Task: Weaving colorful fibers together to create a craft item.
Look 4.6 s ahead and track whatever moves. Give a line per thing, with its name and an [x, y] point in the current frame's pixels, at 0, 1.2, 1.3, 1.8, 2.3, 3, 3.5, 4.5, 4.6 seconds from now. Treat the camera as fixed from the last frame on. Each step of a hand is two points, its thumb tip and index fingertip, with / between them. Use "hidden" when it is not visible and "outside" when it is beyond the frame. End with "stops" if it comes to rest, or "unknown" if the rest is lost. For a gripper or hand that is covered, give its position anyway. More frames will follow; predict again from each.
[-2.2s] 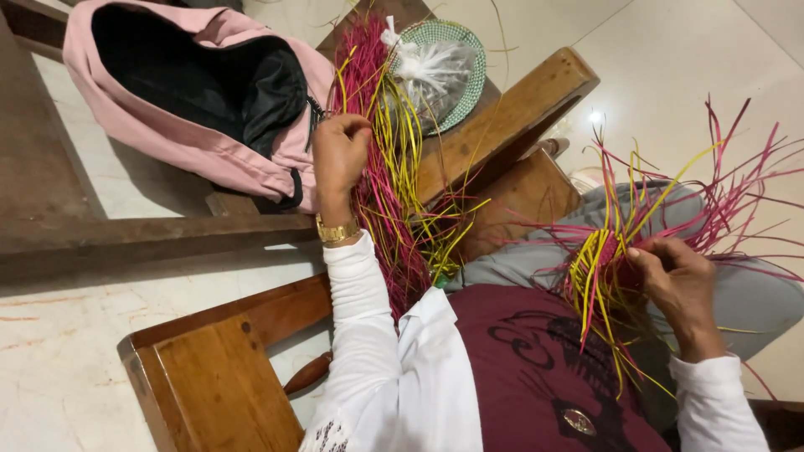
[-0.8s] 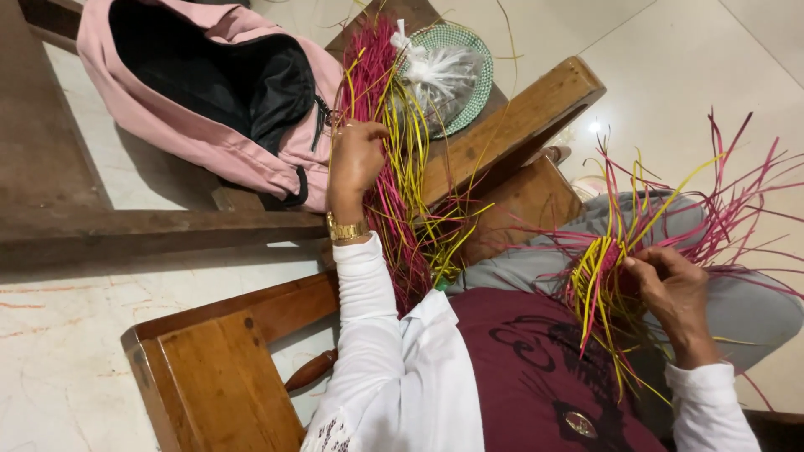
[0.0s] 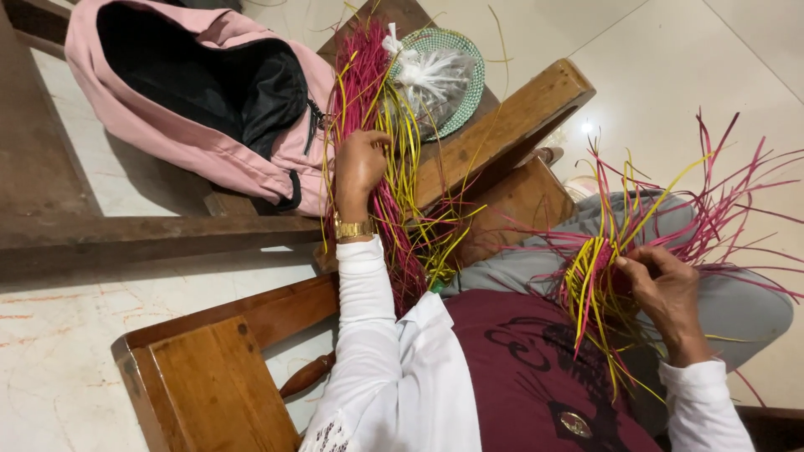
pink and yellow woven craft piece: [603, 272] [604, 273] [603, 271] [605, 271] [601, 272] [600, 270] [602, 269] [630, 272] [626, 273]
single yellow fiber strand: hidden hidden hidden hidden hidden [339, 115] [348, 105] [563, 226] [588, 240]
left hand: [372, 158]/[392, 144] [376, 152]/[381, 155] [374, 153]/[381, 155] [378, 151]/[381, 137] [406, 163]/[414, 152] [320, 132]/[334, 126] [346, 119]/[351, 118] [585, 252]/[604, 245] [576, 245]/[585, 242]
right hand: [622, 259]/[627, 265] [620, 260]/[624, 265] [620, 260]/[623, 265] [618, 261]/[622, 264] [616, 261]/[619, 266] [615, 256]/[619, 263] [616, 260]/[619, 264] [645, 258]/[637, 252] [659, 257]/[650, 258]

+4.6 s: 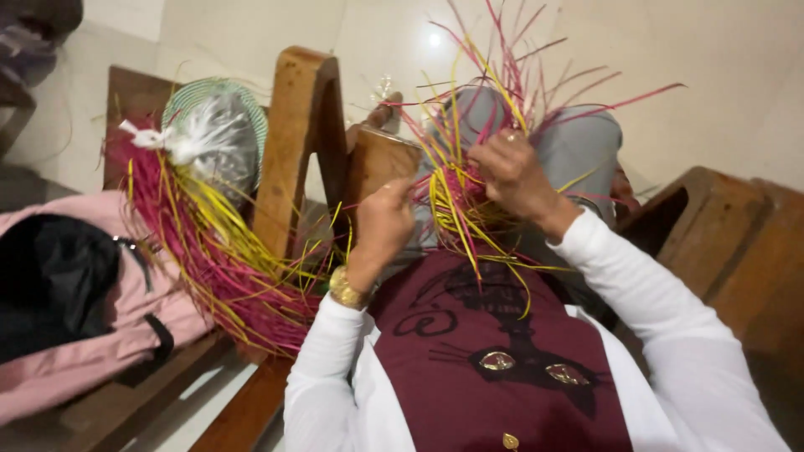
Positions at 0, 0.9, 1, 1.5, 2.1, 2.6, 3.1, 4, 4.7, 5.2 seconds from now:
pink and yellow woven craft piece: [462, 195] [481, 188] [481, 188] [475, 195] [473, 192] [464, 197] stops
single yellow fiber strand: [421, 186] [484, 147] [479, 148] [449, 131] [413, 154] [498, 139] [516, 146] hidden hidden hidden
left hand: [416, 197]/[420, 189] [407, 220]/[409, 225] [399, 216]/[401, 222] [412, 116]/[416, 113] [360, 133]/[373, 140] [440, 171]/[442, 165] [443, 171]/[448, 171] [449, 165]/[444, 177] [432, 172]/[435, 176] [439, 176]/[441, 178]
right hand: [478, 160]/[472, 167] [586, 89]/[575, 90] [606, 72]/[594, 78] [466, 153]/[466, 159] [476, 160]/[483, 163] [453, 187]/[455, 183] [453, 185]/[451, 192] [463, 161]/[470, 159] [440, 185]/[446, 181] [439, 193]/[438, 187]

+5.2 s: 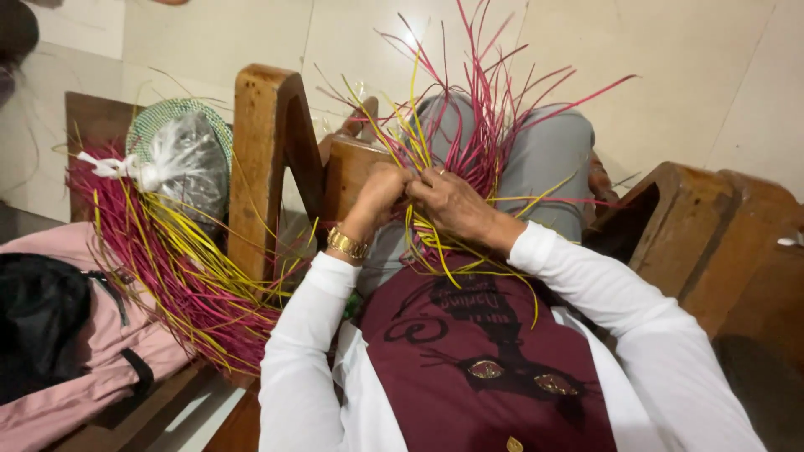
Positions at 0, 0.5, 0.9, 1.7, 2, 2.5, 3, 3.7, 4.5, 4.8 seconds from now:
left hand: [416, 183]/[418, 186] [410, 168]/[411, 177] [422, 167]/[422, 174] [415, 169]/[418, 163] [410, 173]/[414, 182] [425, 180]/[424, 178] [422, 181]/[423, 177] [414, 182]/[419, 175] [422, 182]/[425, 184] [418, 181]/[420, 183]
right hand: [415, 203]/[414, 197] [441, 167]/[439, 170] [460, 160]/[454, 127] [434, 184]/[436, 183] [431, 184]/[438, 186] [428, 184]/[434, 187] [430, 179]/[433, 181] [424, 190]/[416, 187] [427, 166]/[424, 154] [433, 167]/[434, 160]

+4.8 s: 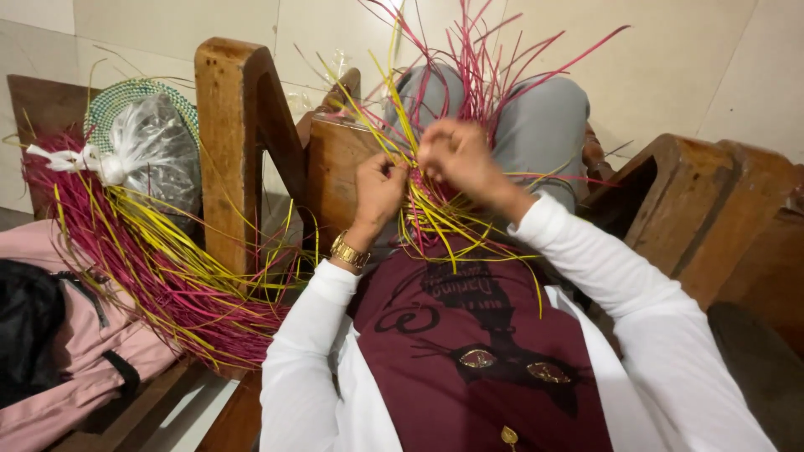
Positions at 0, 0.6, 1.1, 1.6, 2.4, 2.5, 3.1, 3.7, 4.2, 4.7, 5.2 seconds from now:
pink and yellow woven craft piece: [435, 193] [432, 195] [429, 192] [428, 192] [428, 195] [428, 196] [428, 195] [425, 192] [416, 204] stops
left hand: [405, 165]/[407, 167] [404, 163]/[405, 155] [392, 152]/[398, 153] [398, 168]/[405, 177] [399, 171]/[408, 170] [399, 169]/[406, 169] [397, 164]/[401, 172] [397, 136]/[394, 134] [378, 139]/[360, 132] [121, 265]/[115, 245] [116, 293]/[120, 277]
right hand: [420, 152]/[420, 143] [407, 189]/[412, 180] [411, 178]/[411, 170] [411, 171]/[395, 161] [409, 180]/[400, 182] [408, 176]/[402, 183] [403, 191]/[403, 193] [393, 216]/[406, 200] [393, 227]/[409, 210] [404, 225]/[408, 213] [403, 221]/[408, 212]

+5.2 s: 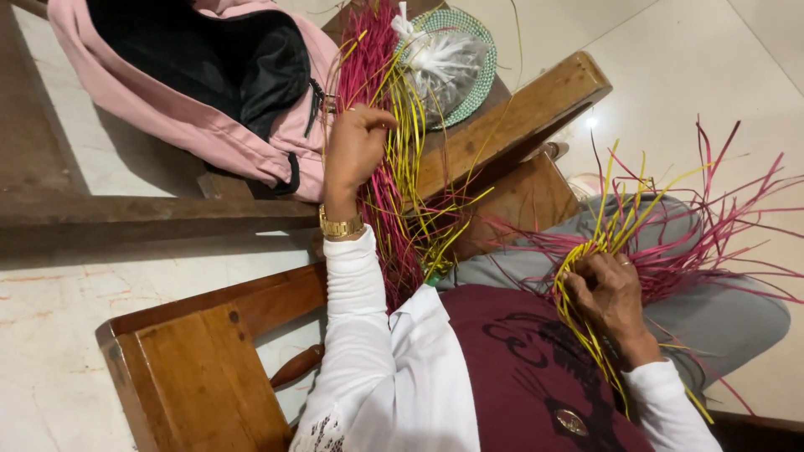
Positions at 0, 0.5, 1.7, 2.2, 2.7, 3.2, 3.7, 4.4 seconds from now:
left hand: [382, 132]/[399, 127] [394, 153]/[404, 157] [377, 155]/[393, 153] [388, 159]/[388, 157] [394, 141]/[395, 144] [387, 147]/[391, 155] [395, 148]/[392, 141] [388, 152]/[394, 134]

